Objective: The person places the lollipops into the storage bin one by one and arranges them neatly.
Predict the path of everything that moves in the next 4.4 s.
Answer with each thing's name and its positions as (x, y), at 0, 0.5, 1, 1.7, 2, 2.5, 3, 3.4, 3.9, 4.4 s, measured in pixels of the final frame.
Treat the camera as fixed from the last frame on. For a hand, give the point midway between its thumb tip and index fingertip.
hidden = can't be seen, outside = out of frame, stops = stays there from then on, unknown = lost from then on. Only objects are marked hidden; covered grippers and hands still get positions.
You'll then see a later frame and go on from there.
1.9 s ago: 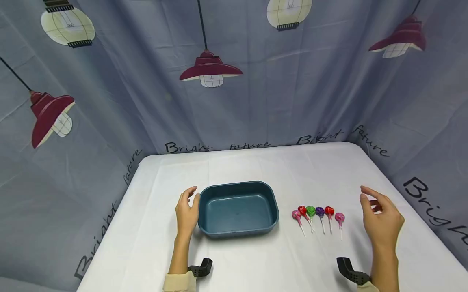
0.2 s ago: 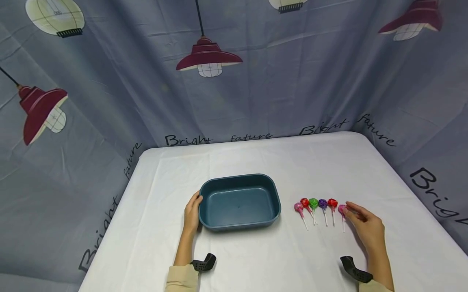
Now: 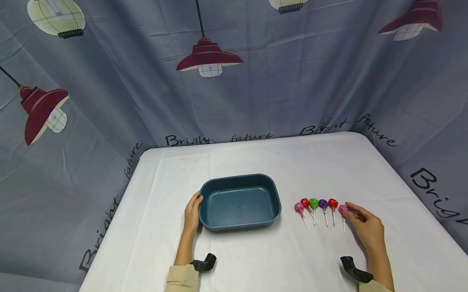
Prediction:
pink lollipop: (343, 213) (343, 212) (343, 212) (344, 216) (344, 222) (343, 225) (340, 224) (329, 222) (311, 213) (295, 196)
right hand: (352, 207) (351, 208) (351, 208) (352, 211) (352, 215) (350, 220) (347, 219) (335, 216) (318, 209) (302, 194)

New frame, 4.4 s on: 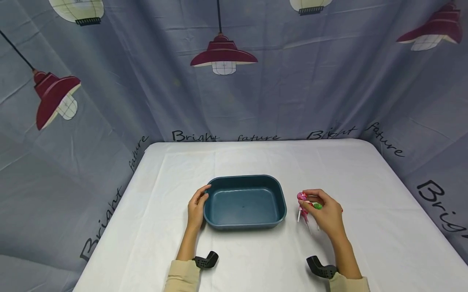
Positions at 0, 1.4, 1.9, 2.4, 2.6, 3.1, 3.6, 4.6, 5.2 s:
pink lollipop: (301, 200) (239, 189) (224, 193) (217, 200) (217, 201) (216, 203) stops
right hand: (308, 198) (245, 187) (229, 190) (223, 197) (223, 198) (221, 201) (221, 200) (221, 200) (229, 191)

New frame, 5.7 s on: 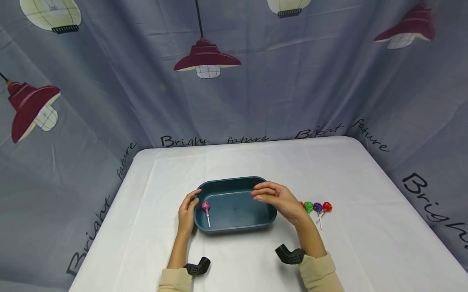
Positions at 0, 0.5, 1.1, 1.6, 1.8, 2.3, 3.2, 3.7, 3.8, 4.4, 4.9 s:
red lollipop: (325, 209) (325, 209) (325, 209) (325, 209) (325, 209) (325, 209) (324, 204) (288, 184) (278, 183) (239, 186) (221, 197)
right hand: (262, 193) (341, 190) (344, 197) (336, 203) (335, 205) (333, 206) (333, 201) (296, 179) (286, 179) (246, 182) (225, 192)

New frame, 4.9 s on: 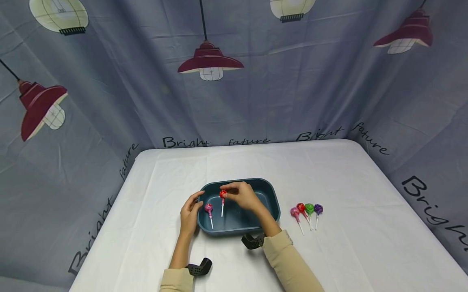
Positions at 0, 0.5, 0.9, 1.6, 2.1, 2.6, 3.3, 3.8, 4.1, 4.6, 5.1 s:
red lollipop: (223, 197) (218, 206) stops
right hand: (227, 192) (222, 201) (219, 204) (220, 204) (221, 203) (224, 198) (248, 194) (281, 185) (296, 185) (316, 187) (326, 193)

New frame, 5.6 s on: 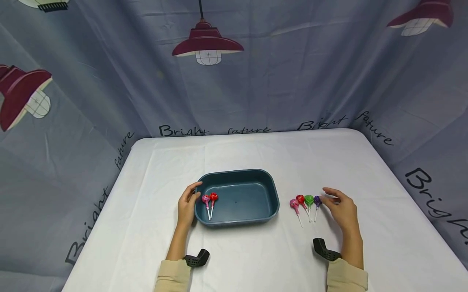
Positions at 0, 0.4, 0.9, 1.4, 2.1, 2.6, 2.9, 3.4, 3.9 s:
purple lollipop: (317, 204) (318, 203) (318, 203) (319, 204) (321, 199) (322, 193) (309, 188) (286, 180) (254, 177)
right hand: (328, 192) (327, 196) (324, 198) (324, 201) (327, 195) (329, 189) (319, 186) (295, 178) (262, 175)

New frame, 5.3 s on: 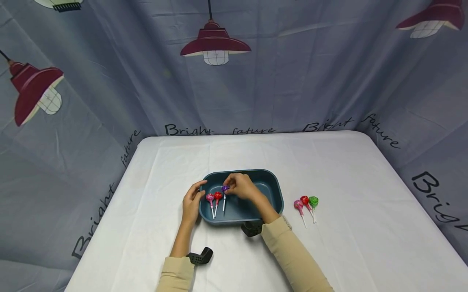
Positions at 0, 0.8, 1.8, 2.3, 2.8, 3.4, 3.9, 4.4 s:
right hand: (231, 189) (230, 192) (230, 192) (231, 191) (245, 190) (299, 183) (332, 184) (328, 190)

